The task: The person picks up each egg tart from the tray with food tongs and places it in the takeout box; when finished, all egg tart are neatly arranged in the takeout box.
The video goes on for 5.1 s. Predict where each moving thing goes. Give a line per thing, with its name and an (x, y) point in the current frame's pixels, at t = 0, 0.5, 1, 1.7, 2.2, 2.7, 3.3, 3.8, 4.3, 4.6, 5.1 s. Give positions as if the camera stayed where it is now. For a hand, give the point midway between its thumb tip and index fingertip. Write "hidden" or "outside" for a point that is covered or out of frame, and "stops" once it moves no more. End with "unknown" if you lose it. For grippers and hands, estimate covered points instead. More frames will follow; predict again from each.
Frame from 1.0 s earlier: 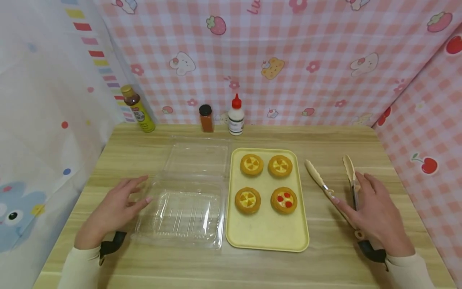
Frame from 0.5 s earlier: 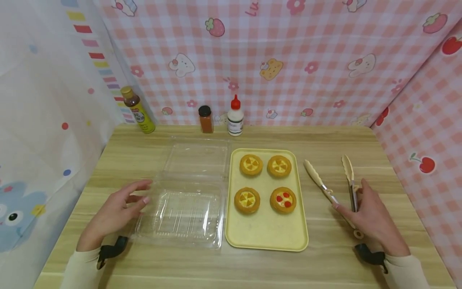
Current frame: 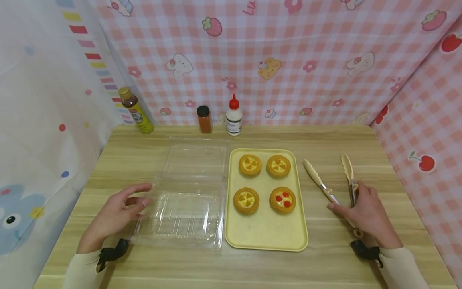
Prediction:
cream-tipped metal food tongs: (341, 193) (343, 187) (349, 184) (340, 183) (326, 194) (319, 204) (318, 209) (317, 207) (311, 202) (303, 197) (279, 191)
egg tart with red topping: (282, 200) (282, 200) (282, 200) (282, 200) (282, 200) (282, 200) (282, 200) (282, 199) (277, 194) (267, 191) (244, 187)
right hand: (338, 190) (340, 193) (346, 186) (334, 187) (321, 197) (316, 205) (312, 210) (313, 209) (309, 204) (301, 200) (278, 193)

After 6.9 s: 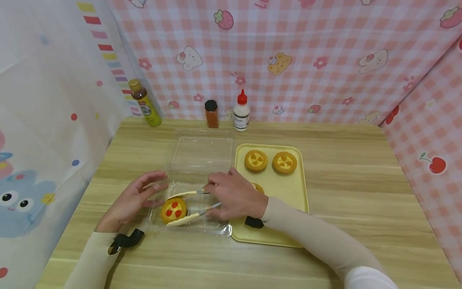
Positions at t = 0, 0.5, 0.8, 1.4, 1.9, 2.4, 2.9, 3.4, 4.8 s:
cream-tipped metal food tongs: (202, 202) (200, 201) (202, 198) (220, 187) (250, 183) (273, 190) (284, 199) (283, 199) (254, 184)
yellow egg tart: (257, 189) (257, 189) (257, 189) (257, 189) (257, 189) (257, 189) (257, 189) (252, 192) (220, 181)
right hand: (206, 202) (204, 200) (206, 197) (223, 188) (251, 185) (274, 192) (285, 199) (284, 201) (256, 186)

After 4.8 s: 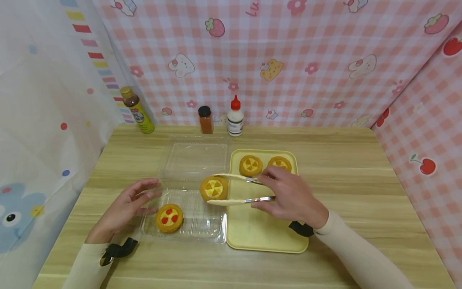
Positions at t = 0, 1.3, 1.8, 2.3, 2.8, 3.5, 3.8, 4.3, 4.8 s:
cream-tipped metal food tongs: (249, 190) (213, 195) (213, 194) (219, 187) (237, 181) (273, 174) (285, 171) (302, 175) (308, 181)
yellow egg tart: (214, 189) (185, 198) stops
right hand: (251, 192) (217, 195) (216, 194) (223, 188) (241, 183) (272, 176) (285, 174) (300, 177) (305, 181)

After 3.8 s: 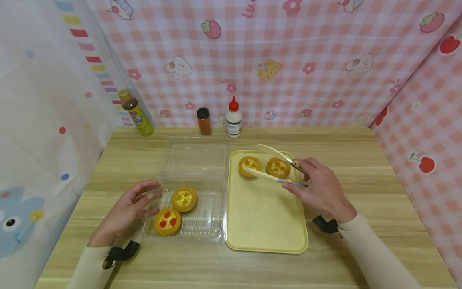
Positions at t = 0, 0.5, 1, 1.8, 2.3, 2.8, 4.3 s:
cream-tipped metal food tongs: (284, 171) (301, 175) (307, 181) (309, 180) (298, 177) (273, 180) (226, 212)
yellow egg tart: (278, 168) (278, 168) (278, 168) (280, 165) (267, 162) (240, 168) (194, 219)
right hand: (284, 174) (299, 177) (305, 181) (307, 184) (298, 182) (274, 184) (229, 209)

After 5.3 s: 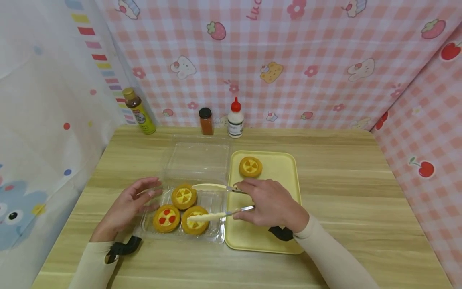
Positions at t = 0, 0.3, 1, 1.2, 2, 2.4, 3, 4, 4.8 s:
cream-tipped metal food tongs: (229, 201) (236, 193) (263, 176) (270, 174) (278, 176) (278, 177) (279, 175) (264, 180) (240, 191)
yellow egg tart: (250, 167) (250, 167) (250, 167) (250, 167) (250, 167) (251, 166) (252, 164) (233, 169) (208, 186)
right hand: (234, 199) (240, 193) (264, 179) (271, 177) (279, 177) (277, 178) (278, 177) (266, 182) (243, 192)

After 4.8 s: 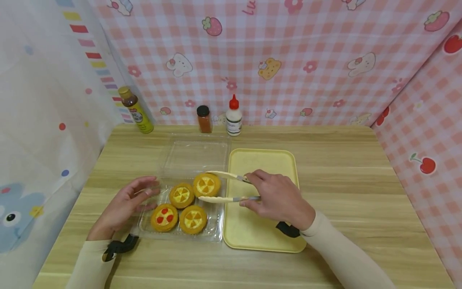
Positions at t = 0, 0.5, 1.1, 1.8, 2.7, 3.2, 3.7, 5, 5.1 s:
cream-tipped metal food tongs: (239, 189) (237, 192) (238, 193) (236, 186) (295, 170) (325, 175) (336, 181) (331, 182) (331, 182)
yellow egg tart: (206, 185) (207, 191) (208, 196) stops
right hand: (241, 190) (240, 192) (241, 192) (239, 187) (294, 176) (321, 178) (332, 183) (318, 168) (310, 167)

